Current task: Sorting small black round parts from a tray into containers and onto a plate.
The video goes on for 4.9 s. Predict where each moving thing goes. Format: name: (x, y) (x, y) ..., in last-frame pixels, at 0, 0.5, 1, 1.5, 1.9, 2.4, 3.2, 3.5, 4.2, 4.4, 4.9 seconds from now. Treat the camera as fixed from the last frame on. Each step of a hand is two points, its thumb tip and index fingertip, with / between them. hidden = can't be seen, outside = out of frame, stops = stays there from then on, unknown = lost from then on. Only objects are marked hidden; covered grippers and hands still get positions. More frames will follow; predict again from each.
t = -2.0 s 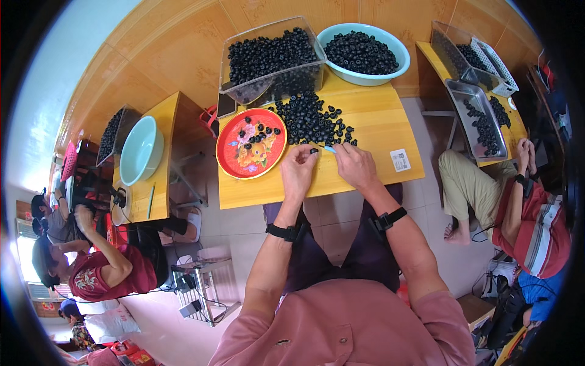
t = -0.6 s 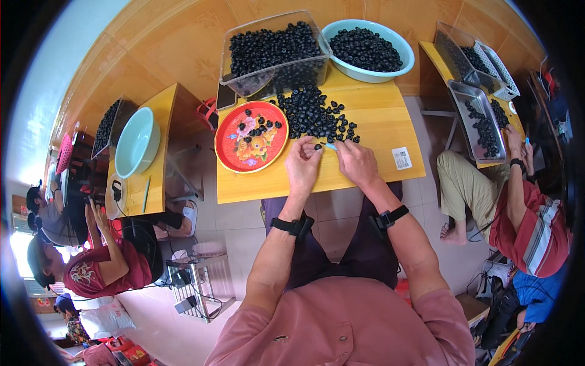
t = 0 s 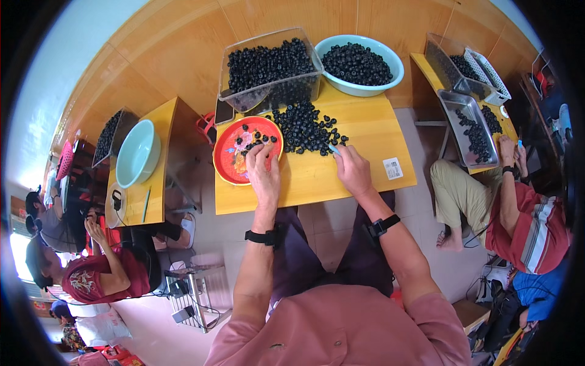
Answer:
light blue craft knife: (334, 149) (344, 124) (336, 146) (367, 138) (363, 138) (362, 137) (360, 133) (365, 137) (362, 139) (358, 138) (354, 147)
left hand: (277, 158)/(274, 149) (300, 168)/(298, 165) (306, 166)/(302, 167) (312, 169)/(309, 165) (417, 218)/(408, 213) (425, 231)/(420, 229) (330, 170)/(323, 174) (313, 168)/(305, 171) (308, 169)/(305, 167) (307, 169)/(303, 168) (308, 176)/(302, 174)
right hand: (338, 154)/(338, 149) (342, 129)/(337, 134) (336, 130)/(330, 137) (365, 140)/(368, 136) (362, 142)/(365, 137) (365, 142)/(365, 137) (367, 136)/(369, 132) (367, 140)/(371, 137) (363, 140)/(367, 135) (357, 143)/(362, 136) (354, 151)/(360, 141)

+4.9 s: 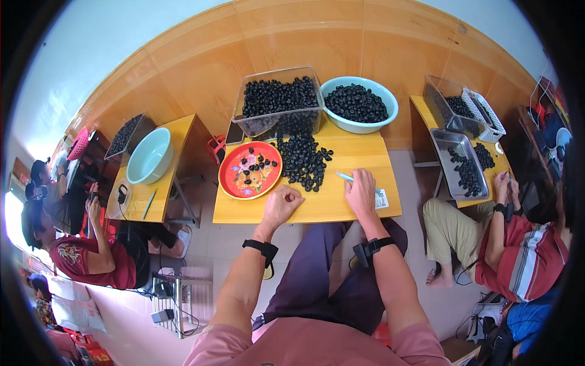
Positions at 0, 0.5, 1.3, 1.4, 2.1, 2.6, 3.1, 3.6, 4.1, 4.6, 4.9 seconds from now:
light blue craft knife: (346, 178) (353, 175) (349, 173) (348, 173) (341, 178) (339, 173) (327, 178) (325, 178) (319, 182) stops
left hand: (301, 200)/(296, 198) (305, 197)/(301, 197) (307, 195)/(303, 190) (308, 194)/(304, 187) (309, 186)/(304, 181) (306, 182)/(304, 175) (310, 187)/(308, 180) (311, 184)/(309, 176) stops
right hand: (347, 182)/(352, 172) (356, 179)/(360, 174) (350, 177)/(354, 174) (348, 177)/(353, 175) (345, 183)/(349, 183) (339, 178)/(344, 178) (331, 182)/(332, 178) (329, 183)/(331, 181) (327, 186)/(327, 183) stops

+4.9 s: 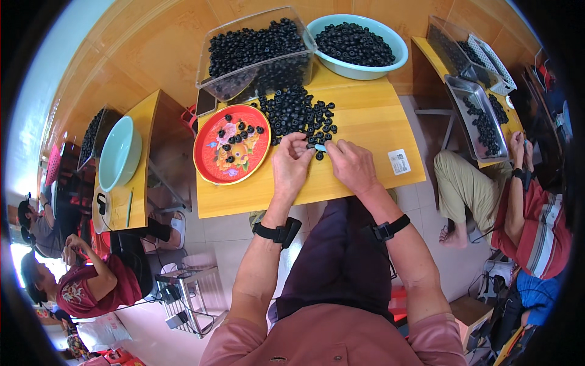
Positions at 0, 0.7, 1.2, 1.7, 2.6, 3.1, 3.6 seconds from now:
small black round part: (319, 156) (319, 156) (319, 156) (312, 149) (309, 149) stops
left hand: (313, 150)/(304, 137) (302, 150)/(300, 142) (291, 153)/(282, 147) (312, 153)/(306, 147) (312, 153)/(304, 142) (310, 152)/(300, 143) (308, 154)/(299, 142)

